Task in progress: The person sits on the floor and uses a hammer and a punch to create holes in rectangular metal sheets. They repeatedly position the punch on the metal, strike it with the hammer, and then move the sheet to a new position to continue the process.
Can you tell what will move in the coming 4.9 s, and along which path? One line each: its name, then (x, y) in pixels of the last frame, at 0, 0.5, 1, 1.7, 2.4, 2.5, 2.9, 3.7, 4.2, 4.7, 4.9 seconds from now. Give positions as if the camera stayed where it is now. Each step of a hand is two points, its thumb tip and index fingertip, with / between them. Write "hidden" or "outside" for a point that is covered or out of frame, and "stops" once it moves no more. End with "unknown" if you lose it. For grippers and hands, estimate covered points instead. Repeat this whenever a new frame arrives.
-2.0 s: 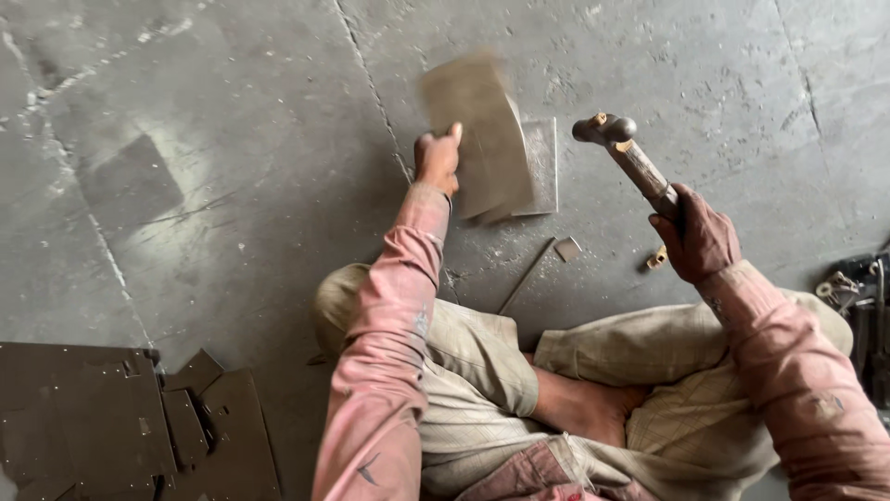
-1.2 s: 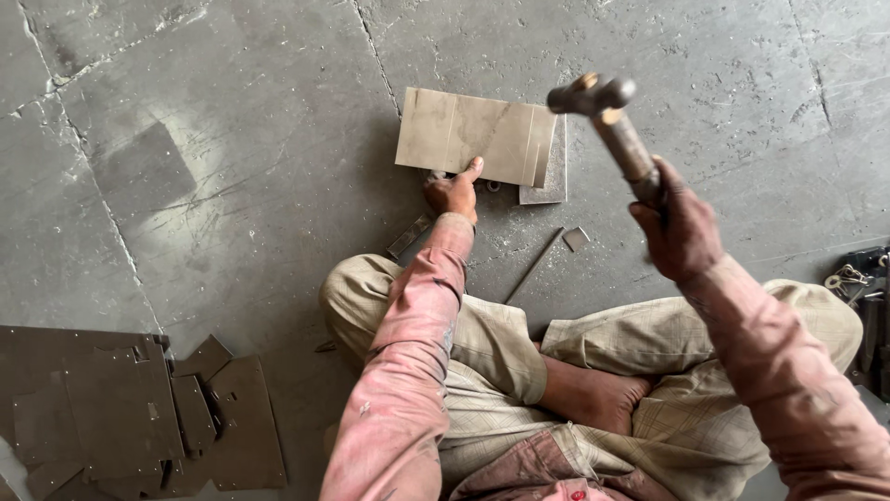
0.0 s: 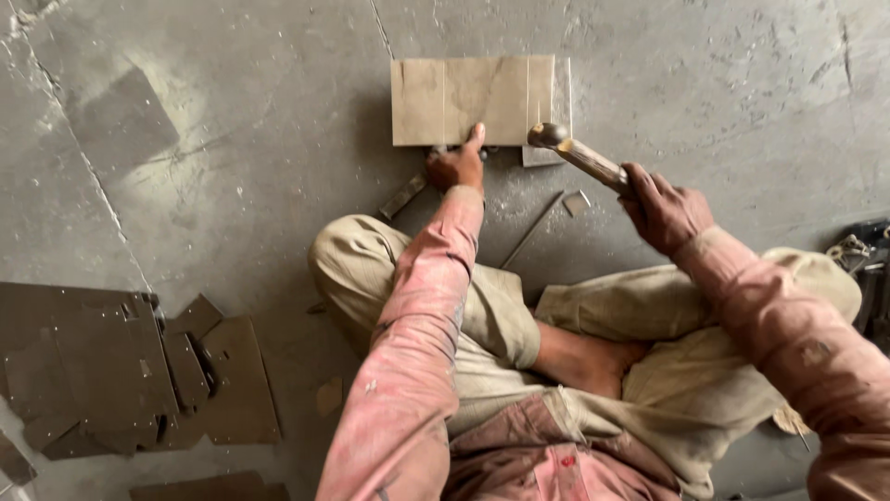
rectangular metal sheet: (473, 100) (487, 97) (478, 87) (544, 156) (560, 155) (568, 170) (565, 194) (554, 191) (535, 169) (536, 168) (555, 169)
ball-peen hammer: (613, 177) (649, 163) (677, 137) (713, 134) stops
left hand: (481, 128)/(450, 143) (497, 119)/(465, 132) (465, 115)/(470, 121) (439, 154)/(468, 149) (465, 154)/(484, 151) (474, 146)/(485, 155) (490, 145)/(496, 165) (474, 134)/(476, 154) (458, 127)/(454, 145) (454, 130)/(465, 147) (473, 141)/(483, 142)
right hand: (621, 200)/(628, 163) (652, 180)/(665, 154) (674, 164)/(690, 135) (657, 166)/(627, 163) (654, 156)/(634, 154) (640, 159)/(632, 160) (612, 174)/(636, 179) (646, 154)/(621, 167) (608, 171)/(595, 185) (624, 161)/(601, 169) (642, 152)/(623, 158)

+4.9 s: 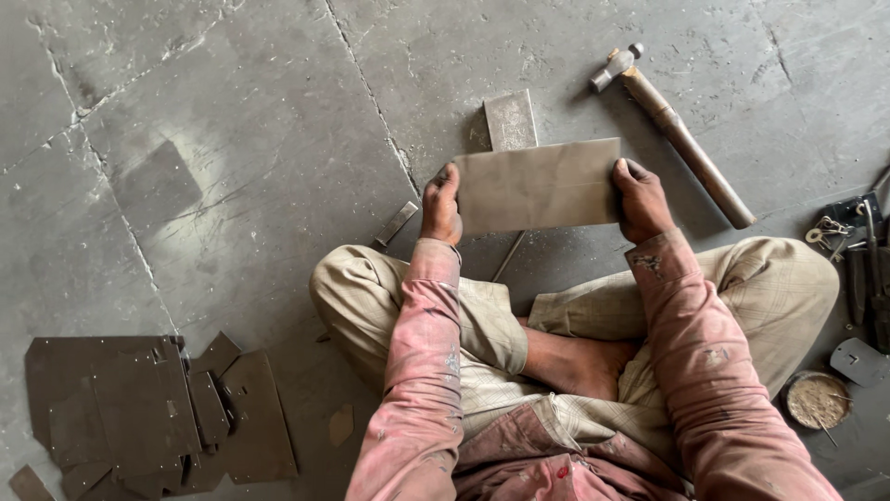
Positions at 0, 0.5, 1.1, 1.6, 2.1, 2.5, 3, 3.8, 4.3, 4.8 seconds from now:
rectangular metal sheet: (537, 186) (547, 190) (540, 167) (512, 185) (457, 154) (462, 159) (454, 160) (454, 144) (458, 164) (478, 194)
ball-peen hammer: (676, 135) (676, 135) (676, 135) (676, 135) (671, 143) (606, 159) (571, 187) (589, 203) (632, 171) (598, 191)
left hand: (456, 169)/(467, 170) (506, 216)/(469, 183) (445, 180)/(459, 169) (428, 185)/(443, 177) (451, 166)/(434, 160) (455, 169)/(436, 173) (452, 166)/(433, 177) (454, 158)/(447, 187) (436, 155)/(438, 161) (484, 175)/(454, 165)
right hand: (617, 161)/(601, 169) (577, 189)/(607, 176) (636, 156)/(615, 156) (604, 180)/(584, 180) (656, 157)/(688, 132) (614, 192)/(614, 151) (584, 205)/(574, 167) (601, 213)/(584, 186) (637, 196)/(641, 161) (605, 211)/(594, 177)

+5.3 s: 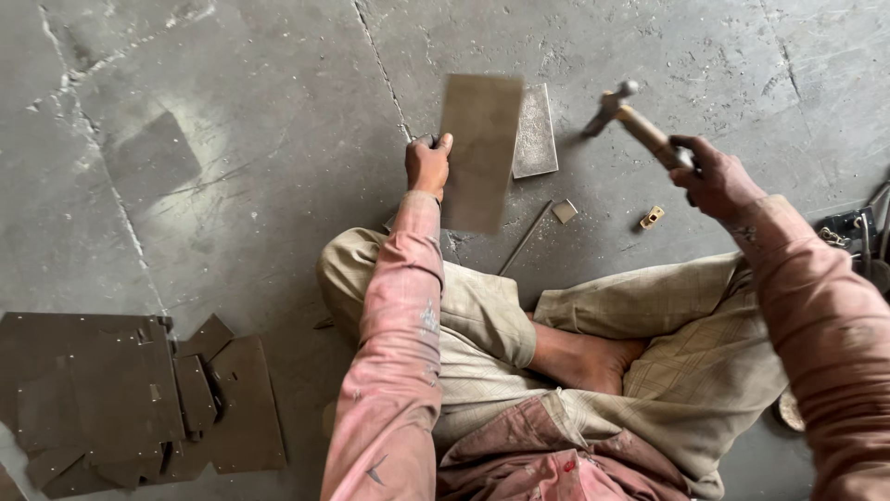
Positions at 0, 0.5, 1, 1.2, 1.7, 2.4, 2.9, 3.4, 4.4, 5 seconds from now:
rectangular metal sheet: (480, 153) (518, 167) (513, 168) (518, 164) (545, 183) (555, 185) (546, 177) (533, 180) (401, 149) (417, 121)
ball-peen hammer: (670, 156) (688, 173) stops
steel anvil block: (535, 132) (535, 132) (535, 132) (535, 132) (535, 132) (535, 132) (535, 132) (535, 132) (510, 77) (751, 107)
left hand: (456, 137)/(450, 150) (483, 168)/(481, 175) (506, 182)/(503, 182) (508, 181)/(505, 180) (480, 170)/(473, 155) (500, 181)/(484, 180) (455, 165)/(464, 167) (444, 165)/(456, 169) (414, 183)/(401, 168) (418, 168)/(420, 167)
right hand: (671, 174)/(671, 144) (557, 231)/(551, 227) (552, 231)/(550, 214) (580, 212)/(564, 209) (608, 197)/(607, 189) (609, 193)/(618, 191) (644, 186)/(619, 190) (631, 190)/(600, 188) (514, 109)/(538, 65) (701, 123)/(737, 97)

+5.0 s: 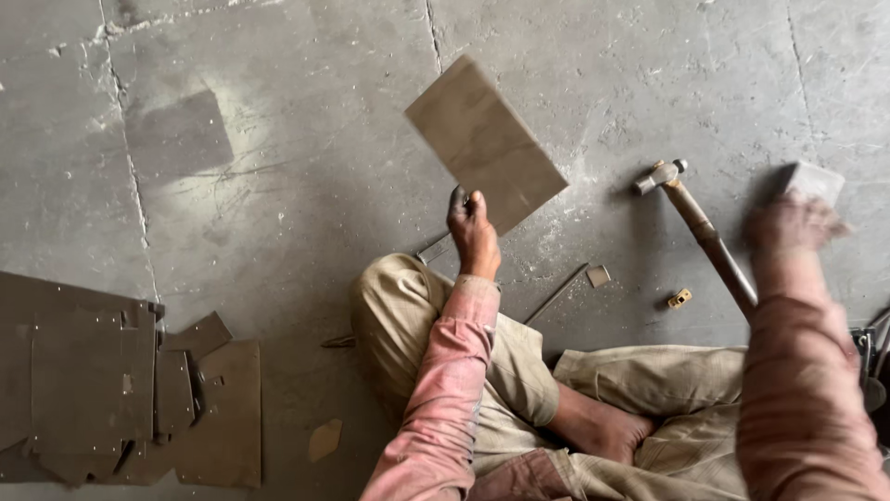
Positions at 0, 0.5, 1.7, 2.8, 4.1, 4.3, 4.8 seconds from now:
rectangular metal sheet: (487, 146) (502, 162) (593, 152) stops
ball-peen hammer: (709, 246) (709, 246) (709, 246) (724, 265) (676, 331) (639, 397) (630, 400)
steel anvil block: (807, 199) (842, 234) stops
thin steel punch: (556, 294) (556, 294) (512, 203) (584, 174) (577, 187) (581, 190) (497, 160)
left hand: (476, 193)/(478, 191) (483, 194)/(487, 201) (523, 222)/(514, 217) (579, 183)/(586, 179) (576, 193)/(577, 192) (580, 191)/(580, 194) (500, 153)/(510, 154)
right hand: (743, 202)/(780, 185) (533, 245)/(542, 212) (602, 206)/(591, 215) (712, 280)/(706, 270) (667, 355)/(673, 348) (644, 329)/(646, 336) (625, 176)/(617, 178)

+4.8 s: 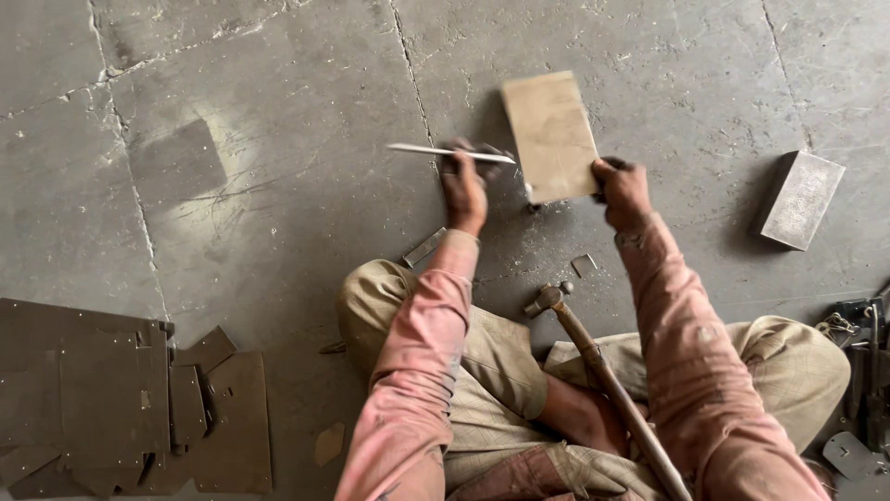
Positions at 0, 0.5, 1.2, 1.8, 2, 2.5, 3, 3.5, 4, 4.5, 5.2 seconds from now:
rectangular metal sheet: (552, 136) (564, 126) (558, 135) (558, 135) (558, 135) (558, 135) (564, 135) (585, 150) (574, 145) stops
ball-peen hammer: (612, 390) (612, 390) (636, 381) (756, 296) (708, 257) (638, 338) (617, 392) (617, 392) (617, 392) (617, 392) (877, 314)
thin steel punch: (451, 153) (501, 149) (540, 167) (557, 189) (552, 192) (514, 164) (509, 144) (442, 136) (538, 155) (549, 163) (564, 187)
left hand: (461, 149)/(472, 149) (515, 151)/(522, 155) (550, 176)/(550, 172) (560, 193)/(563, 181) (554, 189)/(560, 180) (523, 172)/(529, 186) (522, 177)/(509, 183) (457, 129)/(462, 131) (553, 171)/(554, 164) (554, 181)/(556, 172) (558, 193)/(575, 188)
right hand: (589, 162)/(583, 165) (553, 180)/(559, 188) (609, 364)/(605, 363) (667, 314)/(674, 289) (686, 299)/(692, 291) (628, 345)/(634, 350) (655, 244)/(662, 239) (619, 192)/(610, 189) (600, 187)/(593, 189) (606, 283)/(635, 262) (730, 327)/(720, 309)

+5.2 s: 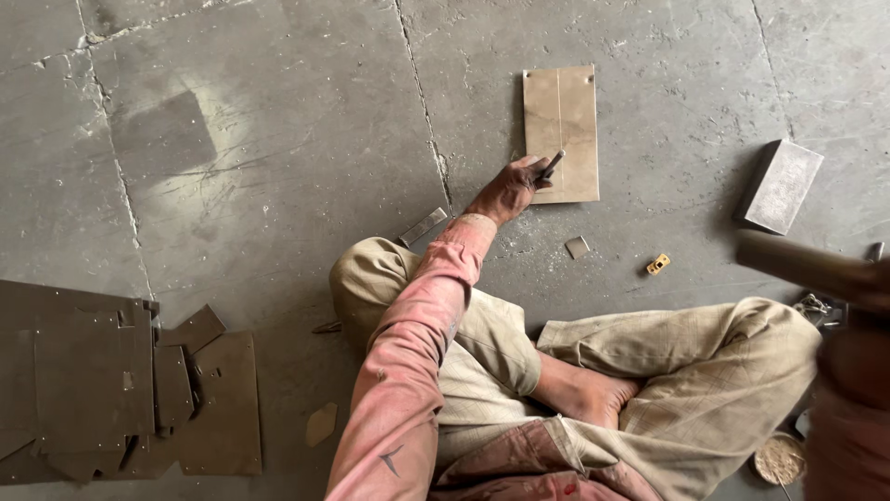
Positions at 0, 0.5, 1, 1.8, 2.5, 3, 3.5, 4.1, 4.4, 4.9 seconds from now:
rectangular metal sheet: (560, 135) (560, 135) (560, 135) (573, 112) (568, 109) (570, 127) stops
ball-peen hammer: (841, 276) (763, 275) (595, 362) (601, 348) (601, 348) (610, 354) (847, 297) (639, 261) (621, 334) (609, 375)
thin steel punch: (549, 166) (545, 167) (515, 142) (469, 112) (521, 139) (536, 150) (544, 168) (537, 174) (518, 159) (457, 135)
left hand: (543, 172)/(560, 167) (546, 175)/(551, 164) (528, 154)/(528, 148) (490, 114)/(492, 113) (535, 151)/(534, 142) (548, 161)/(544, 155) (544, 176)/(543, 166) (538, 174)/(545, 161) (524, 161)/(522, 163) (478, 132)/(475, 153)
right hand: (707, 294)/(697, 278) (717, 270)/(706, 279) (601, 300)/(602, 305) (551, 156)/(551, 161) (554, 163)/(557, 173) (593, 341)/(599, 319) (751, 320)/(759, 284) (640, 291)/(653, 288) (605, 344)/(607, 344) (600, 324)/(625, 337)

